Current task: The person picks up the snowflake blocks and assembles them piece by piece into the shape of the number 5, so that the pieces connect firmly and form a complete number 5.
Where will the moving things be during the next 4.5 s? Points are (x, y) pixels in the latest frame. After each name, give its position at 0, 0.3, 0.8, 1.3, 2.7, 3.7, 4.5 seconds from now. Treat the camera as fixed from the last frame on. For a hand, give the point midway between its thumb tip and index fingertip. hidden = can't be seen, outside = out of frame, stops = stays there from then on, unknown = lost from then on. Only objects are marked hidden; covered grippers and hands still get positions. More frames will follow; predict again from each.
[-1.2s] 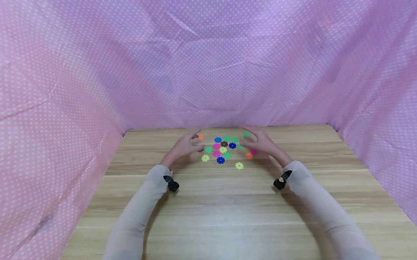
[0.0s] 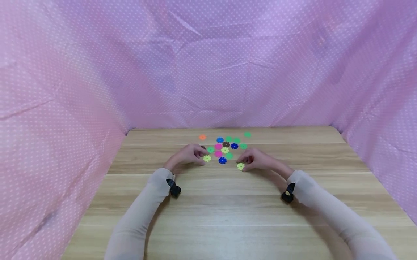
yellow snowflake block: (207, 158) (207, 160) (207, 159) (207, 156) (225, 132) (228, 133) (224, 138)
yellow snowflake block: (240, 166) (241, 167) (242, 166) (242, 165) (233, 129) (233, 130) (230, 138)
left hand: (205, 160) (205, 161) (204, 161) (205, 157) (223, 130) (226, 132) (223, 138)
right hand: (239, 168) (239, 168) (241, 168) (240, 166) (232, 130) (234, 131) (227, 138)

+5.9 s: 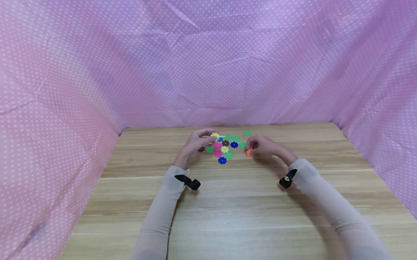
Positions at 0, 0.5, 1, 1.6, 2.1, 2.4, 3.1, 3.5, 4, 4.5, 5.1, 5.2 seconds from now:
yellow snowflake block: (215, 136) (213, 136) (213, 136) (214, 136) (214, 136) (214, 135) (213, 134) (212, 136) hidden hidden (203, 145) (203, 145)
orange snowflake block: (250, 153) (239, 138) (230, 133) (228, 133) (227, 134) (226, 134) (225, 133) (224, 134) (220, 136) (213, 134) stops
right hand: (249, 153) (237, 137) (229, 132) (228, 132) (227, 133) (226, 133) (225, 132) (225, 133) (222, 136) (226, 148) (225, 158) (226, 158)

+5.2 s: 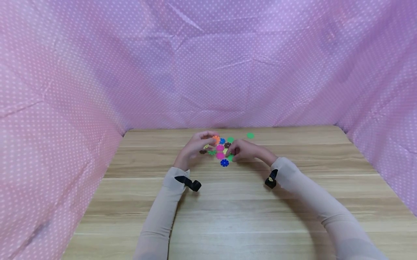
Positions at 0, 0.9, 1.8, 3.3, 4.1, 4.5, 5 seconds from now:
green snowflake block: (231, 157) (231, 139) (225, 136) (224, 138) stops
right hand: (228, 160) (229, 139) (224, 135) (224, 138) (225, 138) (223, 139) (221, 140)

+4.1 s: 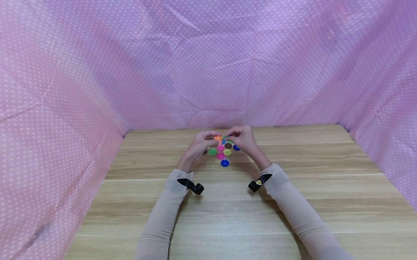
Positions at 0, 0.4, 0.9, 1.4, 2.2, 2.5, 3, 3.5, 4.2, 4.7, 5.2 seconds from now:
orange snowflake block: (218, 139) (218, 139) (215, 140) (210, 136) (209, 134) (210, 135) (212, 136) stops
green snowflake block: (224, 138) (223, 139) (222, 139) (215, 133) (214, 132) (214, 132) (217, 134) (220, 136) stops
dark blue snowflake block: (225, 163) (225, 163) (225, 163) (225, 163) (226, 161) (228, 158) (230, 135) (228, 133) (225, 134) stops
left hand: (219, 140) (219, 140) (216, 140) (210, 135) (209, 134) (210, 136) (213, 137) (214, 138) (217, 138) stops
right hand: (224, 138) (222, 140) (221, 140) (225, 158) (224, 163) (227, 158) (229, 134) (227, 131) stops

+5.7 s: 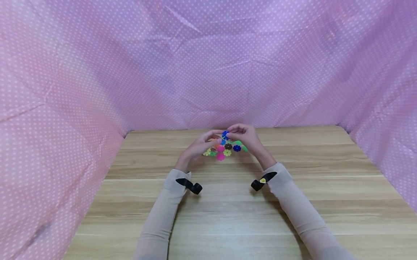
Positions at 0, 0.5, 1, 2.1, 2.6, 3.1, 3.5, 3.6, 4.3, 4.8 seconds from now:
yellow snowflake block: (207, 152) (211, 158) (208, 151) (206, 150) (206, 147) (211, 143) stops
yellow snowflake block: hidden (216, 151) (212, 147) (210, 145) (210, 142) (214, 137) stops
orange snowflake block: (214, 142) (220, 148) (216, 142) (214, 141) (214, 137) (217, 132) (214, 132) stops
green snowflake block: (220, 139) (222, 142) (219, 136) (216, 134) (216, 131) (217, 125) (215, 125) stops
dark blue snowflake block: (225, 135) (224, 137) (221, 129) (218, 129) (218, 125) (218, 120) (216, 119) (216, 119) (214, 119) (213, 118)
pink snowflake block: hidden hidden hidden (259, 154) (258, 154) (248, 142) (224, 137) (223, 138) (219, 143) (218, 142)
left hand: (221, 136) (222, 139) (217, 132) (213, 132) (213, 128) (215, 122) (213, 122) (213, 122) (210, 122) (209, 120)
right hand: (226, 133) (225, 134) (227, 133) (257, 156) (257, 155) (248, 143) (224, 138) (222, 138) (218, 143) (216, 142)

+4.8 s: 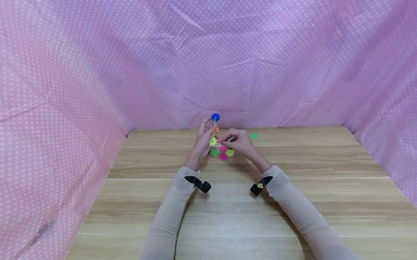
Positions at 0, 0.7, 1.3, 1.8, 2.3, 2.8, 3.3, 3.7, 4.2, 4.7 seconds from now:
left hand: (212, 120) (213, 119) (213, 117) (215, 117) (222, 135) (222, 143) stops
right hand: (219, 141) (219, 141) (217, 142) (217, 141) (223, 138) (223, 141) (246, 141) (251, 146) (247, 149) (246, 146)

